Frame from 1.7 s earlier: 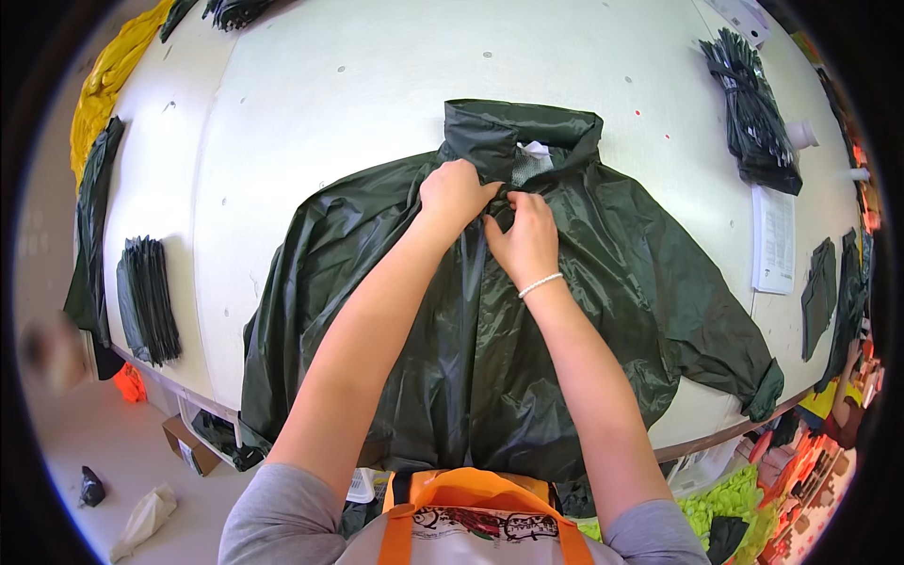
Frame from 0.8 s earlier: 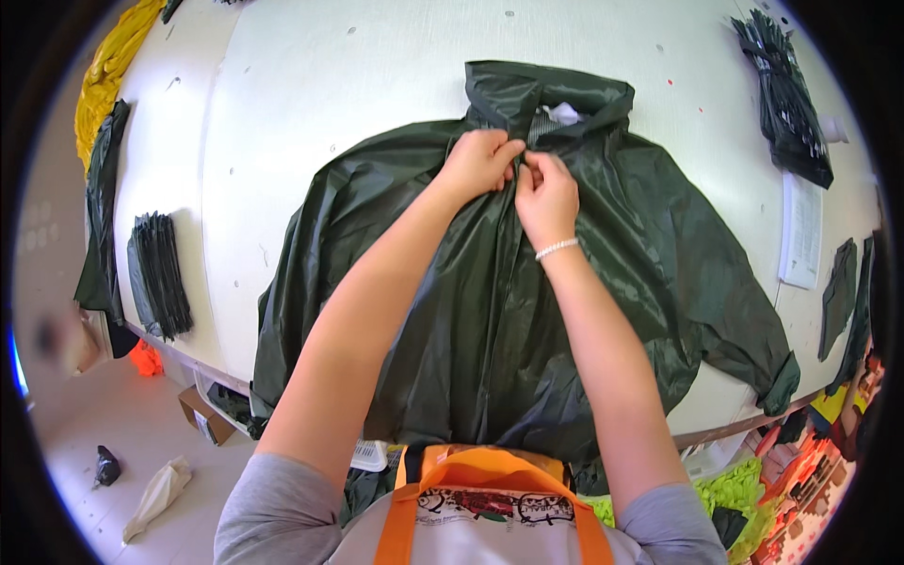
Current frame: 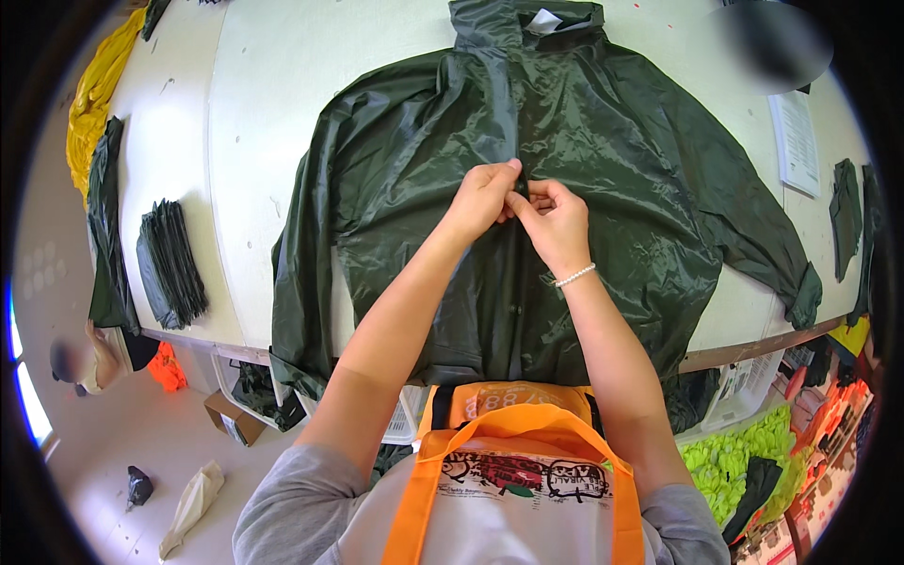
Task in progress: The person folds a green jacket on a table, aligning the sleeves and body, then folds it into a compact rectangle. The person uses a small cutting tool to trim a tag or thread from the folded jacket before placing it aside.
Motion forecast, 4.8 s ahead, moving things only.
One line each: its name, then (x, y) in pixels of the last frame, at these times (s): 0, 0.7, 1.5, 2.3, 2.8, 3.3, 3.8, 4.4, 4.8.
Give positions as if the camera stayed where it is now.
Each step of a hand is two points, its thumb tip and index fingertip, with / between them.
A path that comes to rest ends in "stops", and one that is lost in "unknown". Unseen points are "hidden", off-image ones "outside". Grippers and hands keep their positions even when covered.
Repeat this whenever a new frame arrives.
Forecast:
dark green rain jacket: (516, 191) (508, 197) (497, 163) (492, 152) (496, 163) (501, 175) (503, 178) (504, 164) (519, 149)
left hand: (515, 159)/(514, 194) (406, 262)/(375, 228) (502, 167)/(485, 181) (497, 157)/(492, 180) (497, 186)/(481, 190) (517, 308)/(506, 330) (515, 308)/(508, 324) (446, 317)/(418, 282) (513, 316)/(485, 298)
right hand: (516, 193)/(522, 191) (651, 244)/(686, 219) (511, 184)/(513, 175) (495, 184)/(504, 179) (503, 186)/(510, 189) (526, 317)/(529, 311) (513, 319)/(520, 318) (632, 303)/(656, 274) (578, 309)/(590, 298)

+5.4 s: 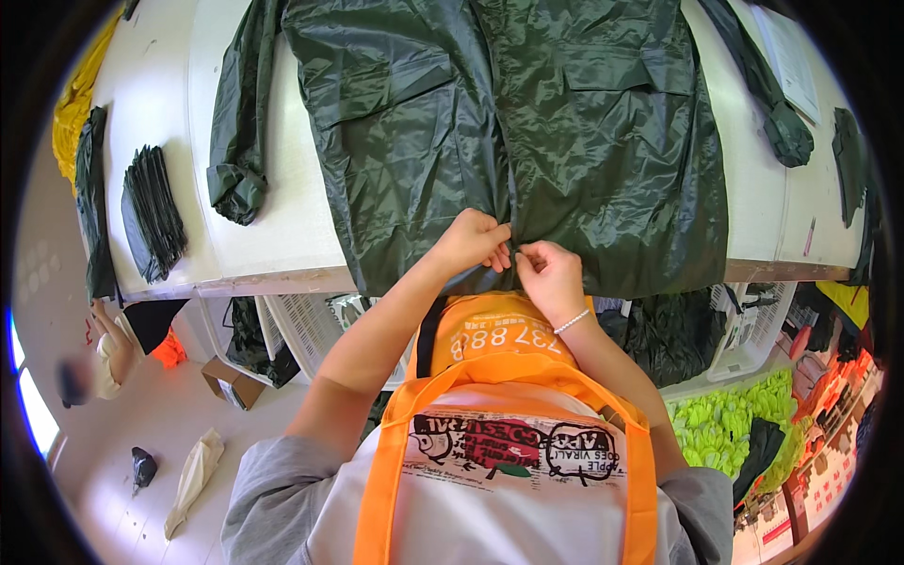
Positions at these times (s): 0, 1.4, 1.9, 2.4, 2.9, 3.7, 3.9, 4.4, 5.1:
dark green rain jacket: (497, 49) (504, 45) (467, 35) (436, 32) (460, 46) (459, 35) (463, 33) (438, 41) (346, 62)
small thread snips: (809, 236) (793, 180) (479, 107) (439, 44) (436, 32) (459, 68) (444, 89) (411, 73) (253, 155)
left hand: (508, 229)/(500, 253) (500, 257)/(485, 274) (374, 165)/(320, 117) (383, 174)/(309, 157) (389, 146)/(346, 128) (437, 100)/(433, 104) (437, 95)/(434, 102) (401, 177)/(389, 183) (298, 232)/(295, 220)
right hand: (518, 255)/(524, 252) (793, 185)/(787, 173) (471, 126)/(474, 100) (438, 60)/(456, 58) (433, 59)/(446, 63) (460, 84)/(474, 77) (455, 108)/(468, 98) (420, 96)/(432, 46) (307, 137)/(302, 115)

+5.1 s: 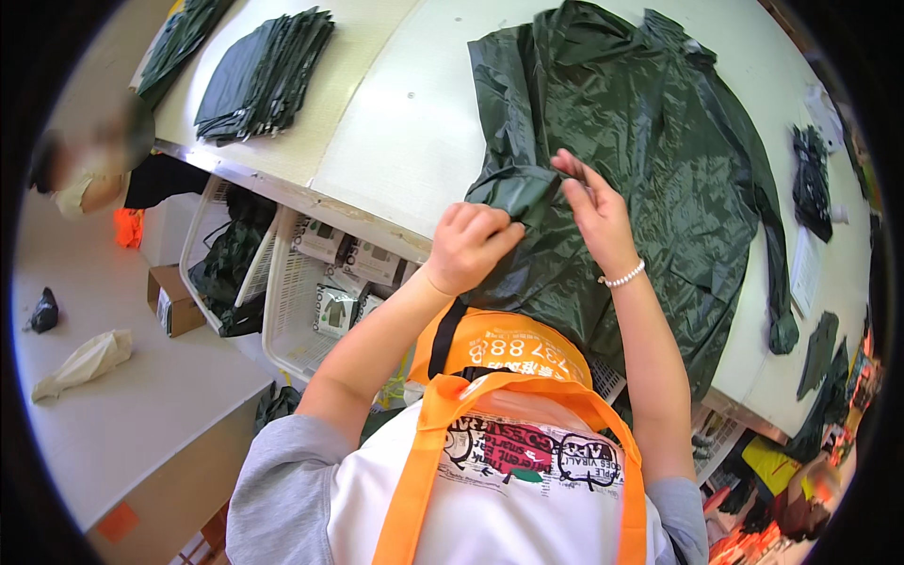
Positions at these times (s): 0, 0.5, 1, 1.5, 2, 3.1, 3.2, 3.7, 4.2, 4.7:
small thread snips: (576, 175) (610, 224) (598, 236) (605, 207) (585, 224) (581, 224) (581, 224) (583, 224) (602, 231) (578, 242)
left hand: (504, 238)/(515, 230) (548, 226)/(558, 202) (550, 210)/(557, 187) (560, 235)/(553, 219) stops
right hand: (567, 182)/(561, 160) (585, 231)/(579, 225) (577, 231)/(582, 218) (586, 203)/(587, 204) (574, 224)/(582, 218) (577, 237)/(596, 218) (578, 236)/(596, 217) (580, 235)/(598, 220) (573, 238)/(580, 211) (536, 257)/(548, 245)

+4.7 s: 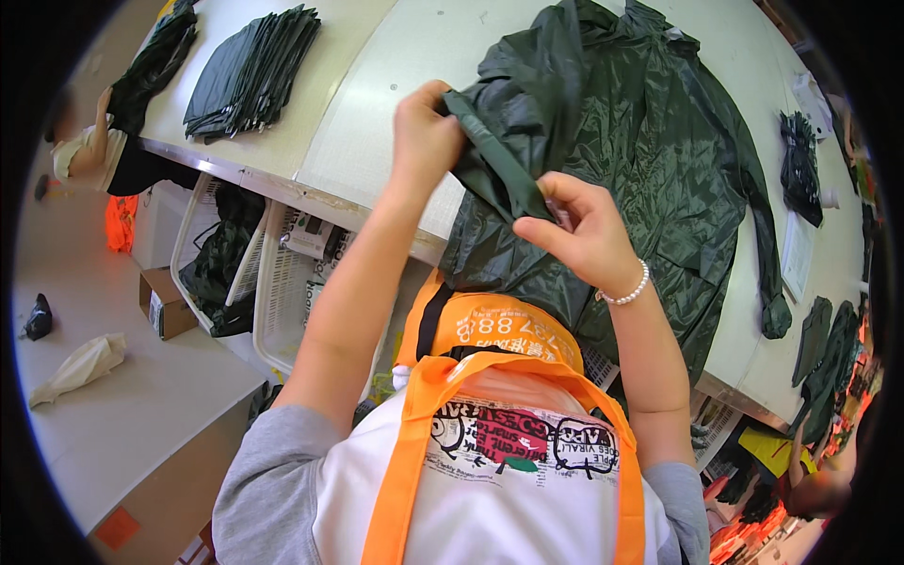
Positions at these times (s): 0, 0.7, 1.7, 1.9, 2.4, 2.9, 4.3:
small thread snips: (559, 215) (617, 211) (565, 205) (544, 202) (645, 272) (674, 257) (681, 262)
left hand: (465, 111)/(466, 113) (461, 139)/(452, 133) (519, 211)/(503, 198) (509, 210)/(497, 196) (374, 223)/(375, 174) (644, 222)/(650, 211) (654, 216)/(654, 214)
right hand: (518, 229)/(530, 219) (584, 212)/(608, 203) (562, 216)/(578, 202) (542, 216)/(563, 207) (639, 276)/(646, 273) (673, 258)/(676, 254) (673, 259)/(680, 257)

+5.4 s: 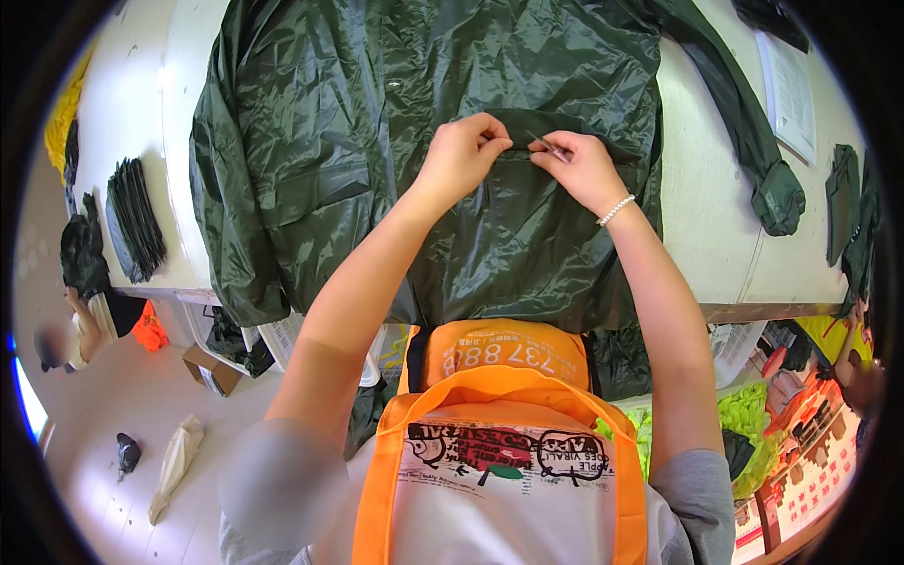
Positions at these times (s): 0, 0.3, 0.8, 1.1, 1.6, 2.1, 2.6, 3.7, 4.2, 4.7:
small thread snips: (551, 148) (519, 153) (542, 125) (540, 131) (529, 133) (531, 131) (540, 110) (556, 149) (640, 134) (658, 102)
left hand: (505, 144)/(501, 138) (487, 145)/(483, 141) (508, 165)/(505, 160) (507, 155)/(504, 150) (506, 147)/(500, 145) (502, 154)/(497, 149) (529, 151)/(524, 147) (526, 149)/(524, 146) (403, 371)/(387, 364) (602, 186)/(610, 161)
right hand: (536, 159)/(535, 149) (514, 164)/(522, 151) (522, 138)/(524, 142) (524, 145)/(526, 147) (526, 151)/(530, 150) (525, 141)/(530, 141) (527, 124)/(530, 136) (535, 162)/(558, 171) (625, 145)/(632, 126) (641, 104)/(633, 107)

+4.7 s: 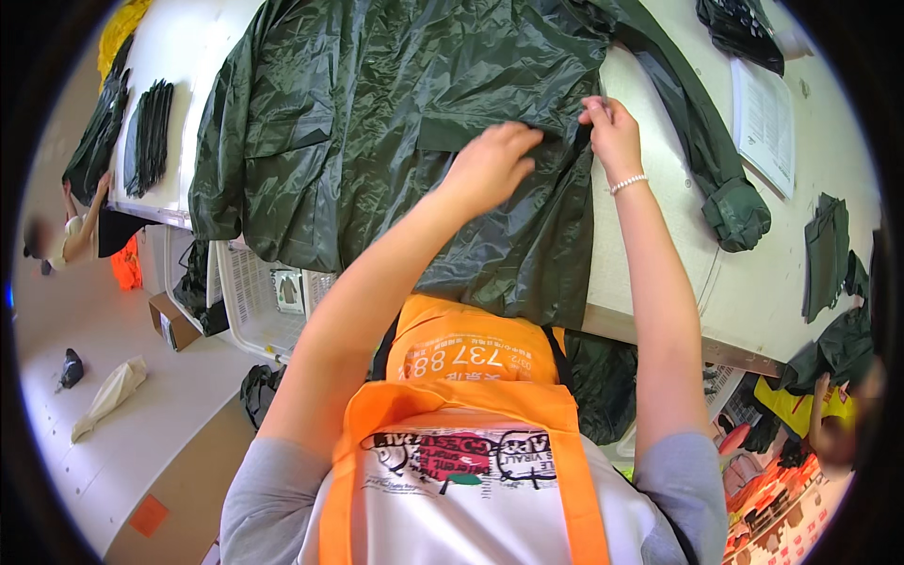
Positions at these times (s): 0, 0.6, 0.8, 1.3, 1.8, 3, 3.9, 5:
dark green rain jacket: (395, 88) (416, 75) (423, 75) (424, 75) (416, 77) (420, 76) (413, 80) (430, 122)
small thread snips: (603, 103) (596, 138) (595, 136) (563, 156) (574, 147) (564, 110) (590, 132) (696, 295)
left hand: (530, 165)/(539, 142) (548, 154)/(542, 144) (550, 151)/(548, 143) (544, 141)/(539, 134) (526, 119)/(524, 121) (523, 126)/(519, 121) (470, 173)/(467, 172) (589, 247)/(589, 216)
right hand: (585, 102)/(580, 108) (587, 134)/(571, 135) (586, 135)/(570, 135) (565, 169)/(575, 159) (560, 154)/(577, 134) (551, 112)/(565, 112) (571, 138)/(583, 127) (722, 254)/(720, 260)

